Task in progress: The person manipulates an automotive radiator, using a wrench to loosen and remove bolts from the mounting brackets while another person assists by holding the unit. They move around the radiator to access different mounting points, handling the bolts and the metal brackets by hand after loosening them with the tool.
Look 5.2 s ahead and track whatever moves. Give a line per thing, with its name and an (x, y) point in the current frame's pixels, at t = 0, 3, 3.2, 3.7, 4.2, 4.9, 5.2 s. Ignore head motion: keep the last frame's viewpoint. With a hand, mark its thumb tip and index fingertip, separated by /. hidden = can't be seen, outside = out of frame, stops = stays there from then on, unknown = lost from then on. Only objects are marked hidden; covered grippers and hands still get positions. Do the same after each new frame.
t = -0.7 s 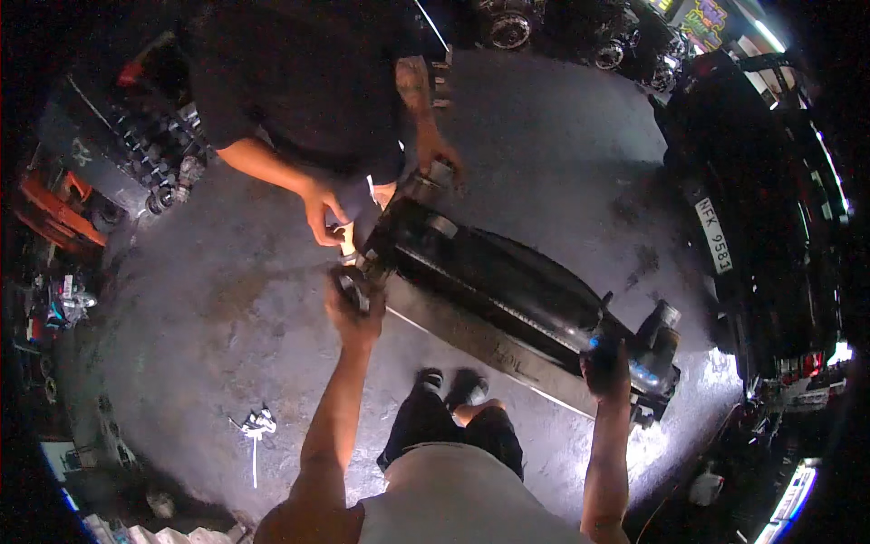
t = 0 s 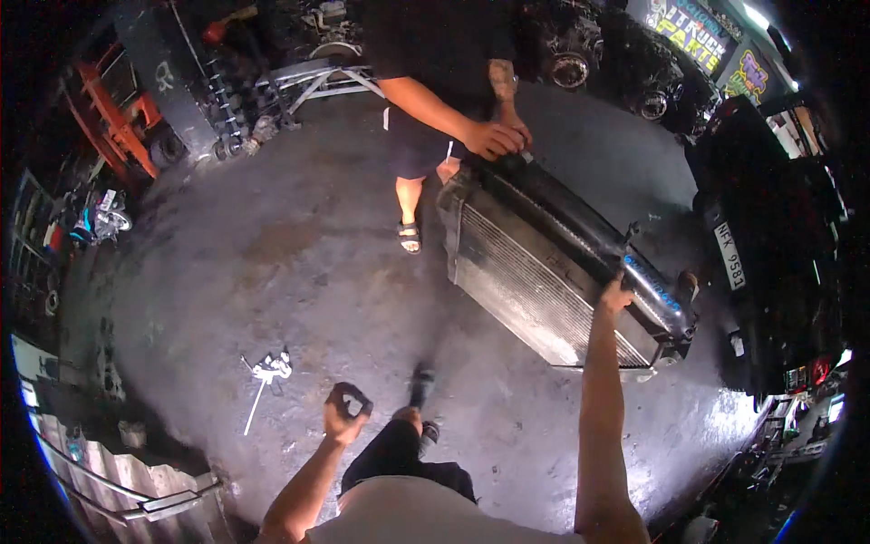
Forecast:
radiator and intercooler assembly: (564, 272) (581, 265) stops
long steel breaker bar: (256, 404) (300, 382) (333, 378) hidden hidden hidden hidden
small steel wrench: hidden hidden (244, 336) (367, 267) (499, 124) (515, 125) (513, 122)
small metal sockets: (352, 404) hidden hidden (385, 311) (423, 349) (441, 359) (444, 349)
left hand: (367, 402)/(356, 394) (213, 335)/(215, 340) (232, 301)/(238, 299) (373, 278)/(387, 274) (500, 139)/(507, 132) (509, 134)/(511, 126) (513, 126)/(520, 118)
right hand: (616, 265)/(627, 286) (250, 370)/(250, 361) (277, 369)/(273, 352) (381, 304)/(391, 286) (428, 332)/(433, 328) (444, 348)/(445, 342) (447, 340)/(450, 335)

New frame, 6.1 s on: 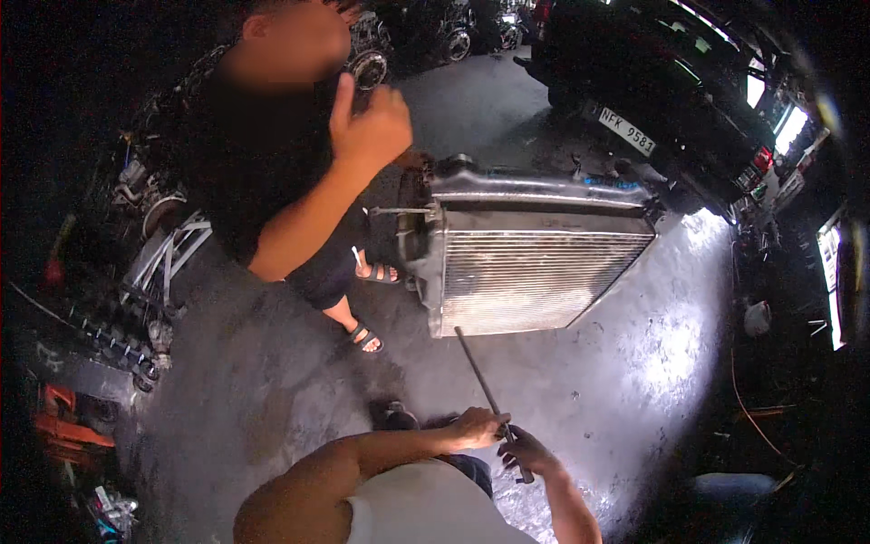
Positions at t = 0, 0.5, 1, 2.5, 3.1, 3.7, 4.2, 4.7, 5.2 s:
long steel breaker bar: (489, 397) (546, 373) (541, 385) (533, 422) (585, 413) (608, 385) (603, 383) (591, 338) (596, 345)
small steel wrench: (398, 211) (398, 211) (398, 211) (398, 211) (417, 216) (434, 221) (590, 285) (649, 307) (678, 235)
left hand: (496, 430)/(502, 417) (432, 234)/(413, 224) (442, 214)/(431, 206) (440, 257)/(429, 251) (396, 239)/(383, 234) (415, 245)/(401, 240) (567, 301)/(562, 304) (635, 325)/(632, 322) (648, 233)/(638, 216)
right hand: (502, 448)/(498, 430) (523, 409)/(523, 408) (510, 411)/(501, 421) (527, 451)/(532, 447) (601, 425)/(602, 425) (628, 388)/(628, 386) (619, 368)/(614, 367) (613, 331)/(608, 329) (662, 249)/(658, 248)

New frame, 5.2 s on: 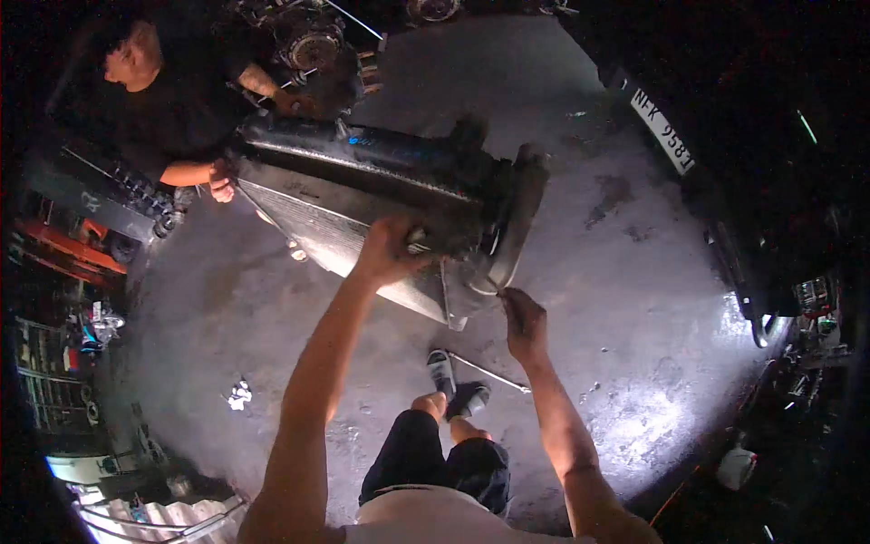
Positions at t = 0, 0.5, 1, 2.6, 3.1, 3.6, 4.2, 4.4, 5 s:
radiator and intercooler assembly: (387, 204) (392, 204) (385, 228) (390, 193) (383, 189) (376, 213) (400, 218) (405, 218) (404, 233)
small steel wrench: (495, 287) (516, 278) (516, 296) hidden (513, 246) (523, 266) (531, 275) (533, 274) hidden
small metal sockets: (417, 241) (432, 249) (447, 257) (482, 233) (479, 225) (483, 251) (495, 259) (497, 254) (495, 268)
left hand: (443, 253)/(435, 216) (473, 248)/(476, 210) (465, 270)/(467, 234) (486, 248)/(473, 226) (493, 236)/(484, 225) (501, 259)/(489, 241) (511, 263)/(501, 237) (513, 261)/(504, 229) (512, 277)/(509, 239)
right hand: (510, 300)/(505, 293) (533, 299)/(526, 291) (521, 300)/(514, 289) (511, 248)/(517, 277) (494, 231)/(496, 263) (512, 261)/(505, 273) (524, 265)/(536, 297) (528, 258)/(539, 293) (526, 292)/(533, 306)

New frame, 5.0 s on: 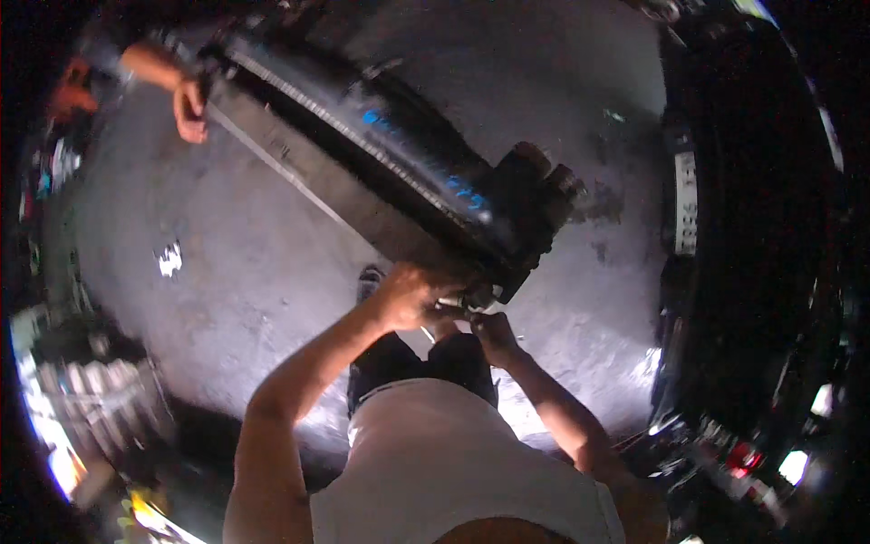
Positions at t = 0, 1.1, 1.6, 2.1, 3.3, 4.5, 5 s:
radiator and intercooler assembly: (374, 170) (402, 212) (338, 183) (347, 172) (348, 162) (356, 175) (349, 185)
left hand: (463, 315)/(478, 279) (478, 291)/(483, 267) (479, 292)/(497, 267) (486, 276)/(495, 268) (481, 311)/(482, 279) (483, 319)/(478, 279) (483, 305)/(480, 266)
right hand: (470, 322)/(471, 327) (520, 340)/(530, 317) (470, 295)/(509, 301) (481, 296)/(515, 304) (451, 409)/(461, 389) (463, 417)/(487, 400) (464, 327)/(474, 314)

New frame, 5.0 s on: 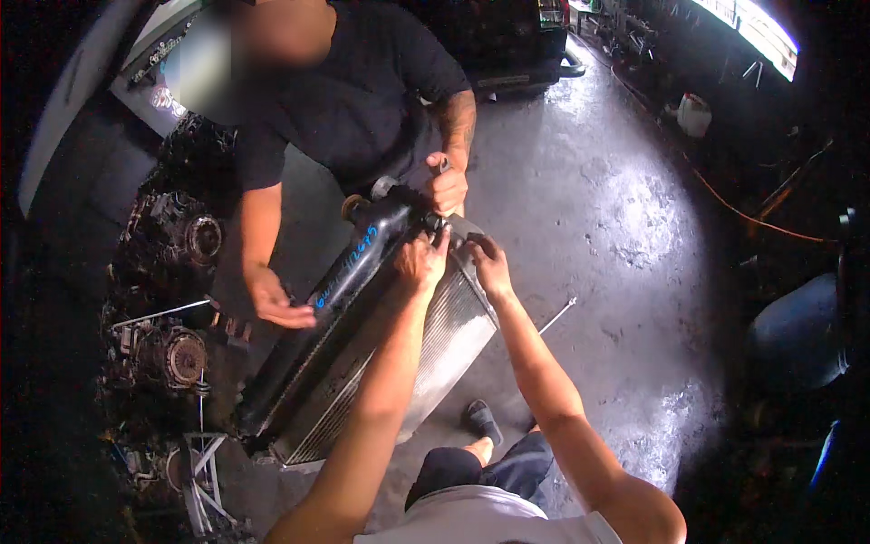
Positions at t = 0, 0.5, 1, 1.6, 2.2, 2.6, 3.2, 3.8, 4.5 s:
radiator and intercooler assembly: (367, 333) (350, 347) (344, 368) (322, 382) (326, 375) (323, 376) (317, 379) (317, 372) (319, 380)
left hand: (449, 228)/(429, 238) (446, 234)/(430, 237) (237, 393)/(230, 393) (237, 406)/(235, 409) (239, 409)/(233, 405) (243, 411)/(237, 409) (251, 415)/(245, 411) (276, 433)/(244, 409) (272, 424)/(244, 403)
right hand: (470, 240)/(464, 236) (456, 237)/(455, 223) (479, 232)/(476, 228) (318, 394)/(316, 367) (333, 374)/(321, 338) (334, 378)/(320, 341) (338, 374)/(334, 333) (341, 372)/(341, 335) (343, 358)/(343, 331)

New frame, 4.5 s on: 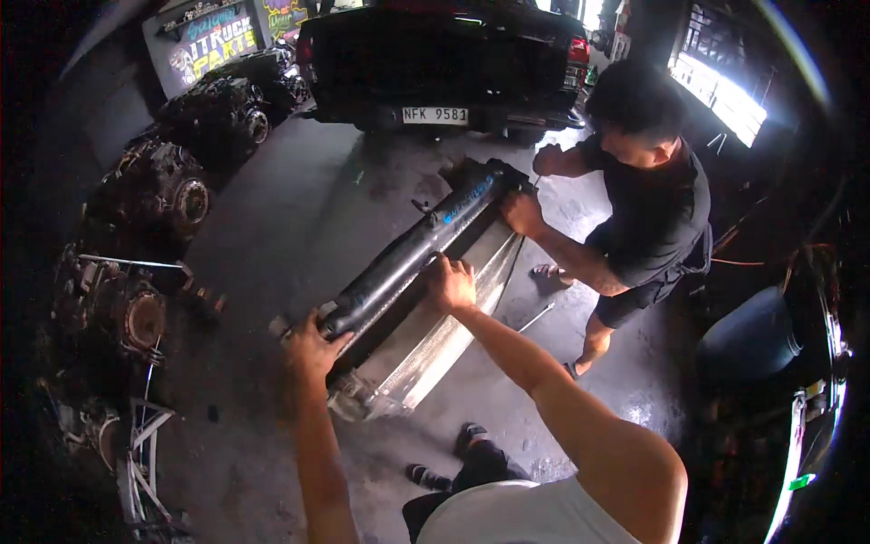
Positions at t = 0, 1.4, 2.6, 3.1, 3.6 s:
left hand: (347, 334)/(310, 311) (349, 335)/(313, 311) (348, 338)/(312, 312) (346, 341)/(310, 314) (327, 321)/(311, 312)

